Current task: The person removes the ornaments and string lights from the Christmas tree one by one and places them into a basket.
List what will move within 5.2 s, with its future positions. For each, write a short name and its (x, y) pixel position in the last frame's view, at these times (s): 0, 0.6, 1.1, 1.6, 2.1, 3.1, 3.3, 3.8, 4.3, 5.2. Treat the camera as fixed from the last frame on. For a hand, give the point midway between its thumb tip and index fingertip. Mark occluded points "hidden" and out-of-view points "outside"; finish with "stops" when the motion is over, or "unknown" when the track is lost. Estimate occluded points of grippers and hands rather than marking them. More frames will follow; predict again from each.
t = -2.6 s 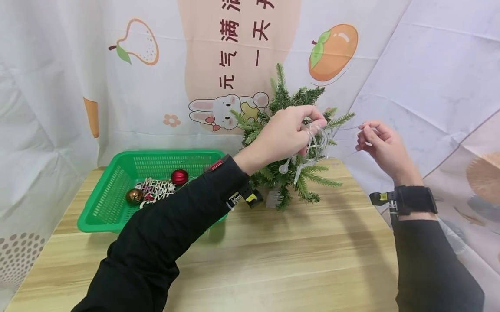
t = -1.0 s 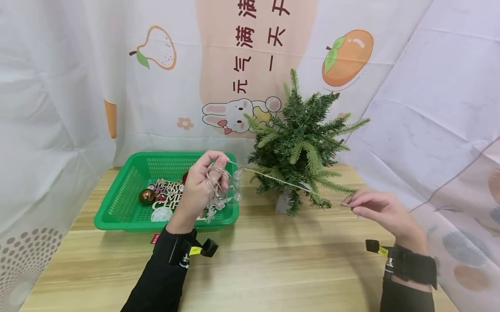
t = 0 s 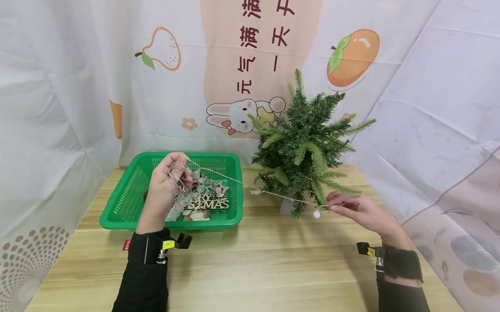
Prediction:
clear string lights with battery box: (184, 186) (174, 185) (167, 183) (170, 181) (186, 189) (237, 226) (246, 231) (252, 230) (253, 228) (222, 201)
left hand: (189, 161) (180, 166) (171, 157) (170, 155) (196, 165) (258, 220) (267, 226) (273, 221) (267, 213) (235, 183)
right hand: (337, 210) (333, 196) (329, 191) (323, 192) (304, 203) (292, 206) (291, 206) (291, 207) (290, 209) (286, 216)

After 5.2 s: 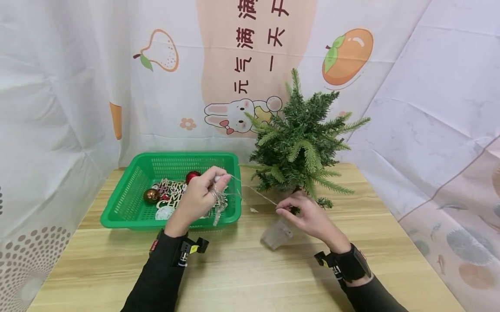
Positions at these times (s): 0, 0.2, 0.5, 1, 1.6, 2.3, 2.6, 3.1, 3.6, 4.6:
clear string lights with battery box: (220, 199) (217, 198) (208, 198) (200, 196) (208, 198) (227, 206) (228, 208) (229, 208) (224, 201) (238, 214)
left hand: (233, 181) (226, 179) (219, 175) (208, 173) (220, 175) (240, 190) (242, 194) (242, 196) (235, 189) (249, 196)
right hand: (283, 214) (283, 216) (283, 217) (286, 209) (278, 192) (260, 185) (256, 187) (255, 187) (258, 186) (288, 188)

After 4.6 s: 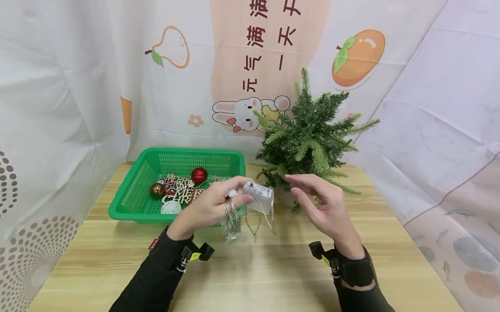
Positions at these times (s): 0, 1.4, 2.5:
clear string lights with battery box: (244, 211) (206, 172) hidden
left hand: (256, 193) (211, 159) unknown
right hand: (295, 186) (318, 192) unknown

